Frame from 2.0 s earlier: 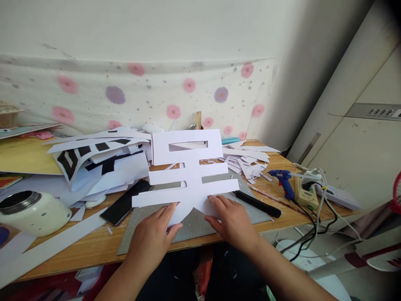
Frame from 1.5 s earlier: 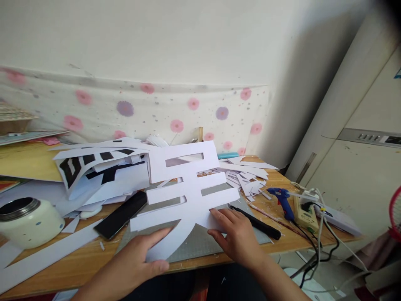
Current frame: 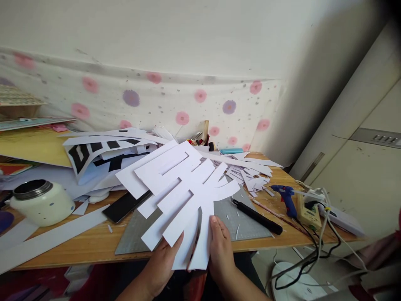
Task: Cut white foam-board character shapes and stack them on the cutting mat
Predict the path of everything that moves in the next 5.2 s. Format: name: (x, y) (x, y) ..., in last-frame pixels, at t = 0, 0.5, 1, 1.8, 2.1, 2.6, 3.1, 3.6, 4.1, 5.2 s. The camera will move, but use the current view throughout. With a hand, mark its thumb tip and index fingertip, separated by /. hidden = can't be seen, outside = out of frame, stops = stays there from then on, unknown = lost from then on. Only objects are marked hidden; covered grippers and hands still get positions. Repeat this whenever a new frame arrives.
white foam-board character cutout: (164, 186) (172, 193) (182, 201) hidden hidden hidden hidden hidden hidden hidden
white foam-board character cutout: (192, 187) (185, 186) (190, 194) (190, 186) (200, 184) (189, 198) (187, 202) stops
left hand: (186, 231)/(195, 228) (188, 234)/(200, 230) (173, 243)/(185, 243) (166, 225)/(179, 253) (157, 227)/(162, 222) (156, 244)/(152, 233) (147, 252)/(147, 232) (147, 243)/(144, 242) (148, 241)/(146, 243) (156, 217)/(158, 212)
right hand: (211, 215)/(203, 224) (199, 223)/(194, 230) (219, 231)/(222, 208) (214, 224)/(213, 204) (217, 220)/(219, 205) (204, 230)/(207, 217) (218, 237)/(218, 220) (229, 236)/(227, 221) (230, 237)/(228, 226) (230, 233)/(228, 223)

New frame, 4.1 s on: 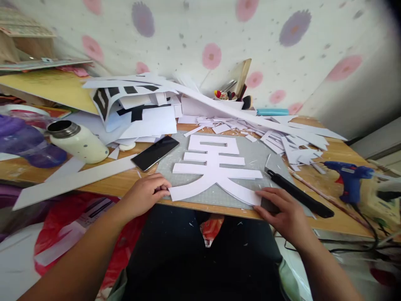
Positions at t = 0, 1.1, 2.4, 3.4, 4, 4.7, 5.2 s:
black utility knife: (300, 195) (300, 195) (300, 195) (304, 189) (322, 187) (280, 191) (280, 191)
left hand: (170, 191)/(169, 192) (177, 172)/(180, 167) (238, 166)/(242, 163) (243, 172)/(248, 176) stops
right hand: (256, 204)/(256, 194) (257, 201)/(255, 191) (256, 200)/(253, 189) (291, 175)/(292, 157) (295, 168)/(290, 162) (259, 174)/(261, 164) (260, 174)/(260, 166)

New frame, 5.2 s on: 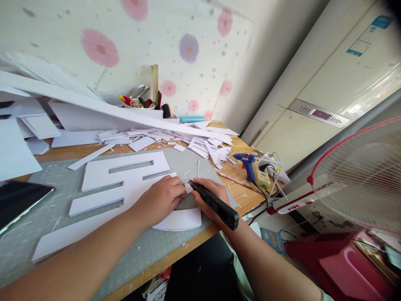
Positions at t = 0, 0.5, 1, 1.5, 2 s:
black utility knife: (214, 204) (211, 215) (214, 224) (217, 229) (212, 203)
right hand: (194, 194)/(192, 184) (195, 197)/(189, 187) (196, 202)/(191, 192) (198, 207)/(192, 197) (198, 188)/(196, 171)

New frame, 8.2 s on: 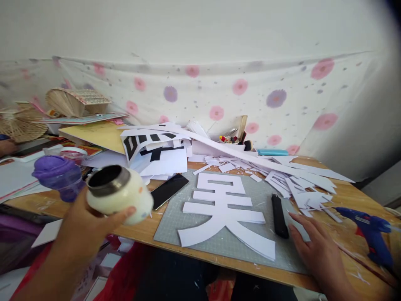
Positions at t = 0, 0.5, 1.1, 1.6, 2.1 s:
black smartphone: (168, 191) (168, 191) (168, 191) (175, 184) (173, 198)

